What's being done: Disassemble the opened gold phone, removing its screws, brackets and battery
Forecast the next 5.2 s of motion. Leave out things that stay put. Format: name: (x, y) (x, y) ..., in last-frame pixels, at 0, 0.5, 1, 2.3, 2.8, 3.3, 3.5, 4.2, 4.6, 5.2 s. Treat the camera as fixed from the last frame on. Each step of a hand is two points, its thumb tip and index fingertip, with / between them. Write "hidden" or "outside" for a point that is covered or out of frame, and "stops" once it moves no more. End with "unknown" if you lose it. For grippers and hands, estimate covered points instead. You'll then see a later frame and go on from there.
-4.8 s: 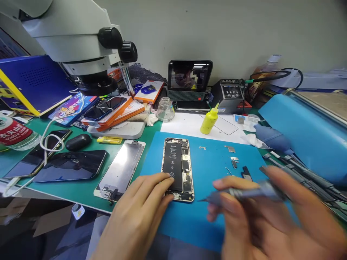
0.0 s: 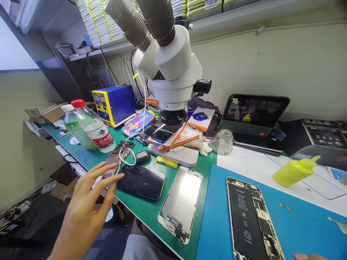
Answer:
left hand: (112, 184)/(122, 174) (121, 197)/(131, 194) (236, 259)/(253, 258) outside outside (243, 258)/outside (235, 253)/outside (230, 254)/outside stops

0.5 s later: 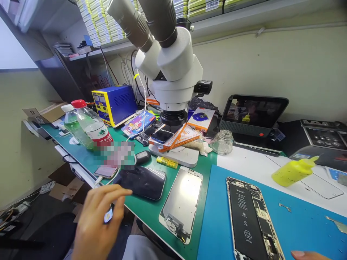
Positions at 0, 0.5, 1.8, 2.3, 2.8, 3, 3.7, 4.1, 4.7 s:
left hand: (121, 198)/(131, 195) (236, 258)/(253, 257) outside outside (243, 258)/outside (235, 252)/outside (230, 254)/outside stops

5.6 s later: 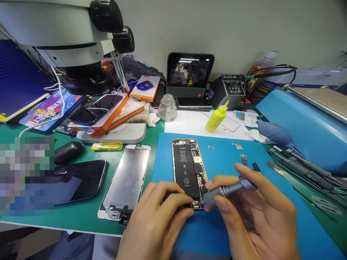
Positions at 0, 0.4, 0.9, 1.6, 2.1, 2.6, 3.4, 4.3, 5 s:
silver precision screwdriver: (228, 191) (217, 188) (216, 184) (223, 186) (223, 192) (222, 192) (224, 201) outside outside
left hand: (180, 201)/(190, 203) (173, 200)/(189, 199) (174, 200)/(189, 200) (182, 204)/(191, 205) (176, 201)/(186, 205) (170, 197)/(180, 208) (181, 201)/(190, 202) (211, 171)/(209, 174) (213, 161)/(209, 154)
right hand: (215, 194)/(231, 166) (208, 191)/(216, 161) (208, 189)/(215, 157) (216, 189)/(226, 160) (208, 195)/(219, 169) (207, 198)/(213, 176) (224, 206)/(230, 178) outside outside

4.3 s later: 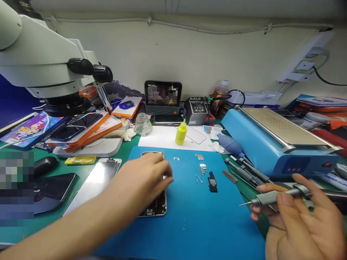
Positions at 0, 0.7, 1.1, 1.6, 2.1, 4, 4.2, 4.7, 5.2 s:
silver precision screwdriver: (279, 196) (267, 199) (266, 199) (264, 197) (161, 196) (155, 192) (156, 192) (157, 189) (164, 189)
left hand: (166, 177)/(165, 180) (177, 170)/(175, 163) (174, 171)/(172, 163) (153, 172)/(159, 176) (127, 208)/(141, 196) (130, 206)/(139, 199) (132, 208)/(141, 205) (129, 207)/(139, 204) (132, 212)/(140, 209)
right hand: (271, 186)/(294, 173) (262, 194)/(271, 175) (258, 190)/(269, 175) (255, 189)/(274, 174) (151, 199)/(159, 171) (150, 195)/(157, 170) (154, 190)/(161, 169) (157, 191)/(160, 168) (163, 188)/(170, 167)

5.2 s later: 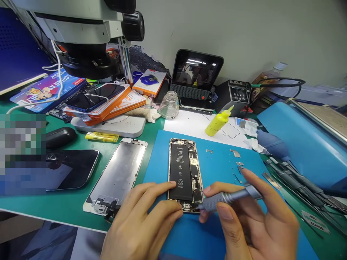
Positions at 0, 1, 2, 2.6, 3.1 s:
silver precision screwdriver: (229, 198) (216, 214) (254, 220) (334, 218) (333, 223)
left hand: (166, 206)/(176, 205) (164, 202)/(173, 209) (190, 214)/(197, 219) (210, 167)/(207, 163) (199, 165)/(200, 162)
right hand: (224, 195)/(236, 170) (215, 212)/(211, 201) (252, 216)/(272, 198) outside/(344, 193) (337, 220)/outside

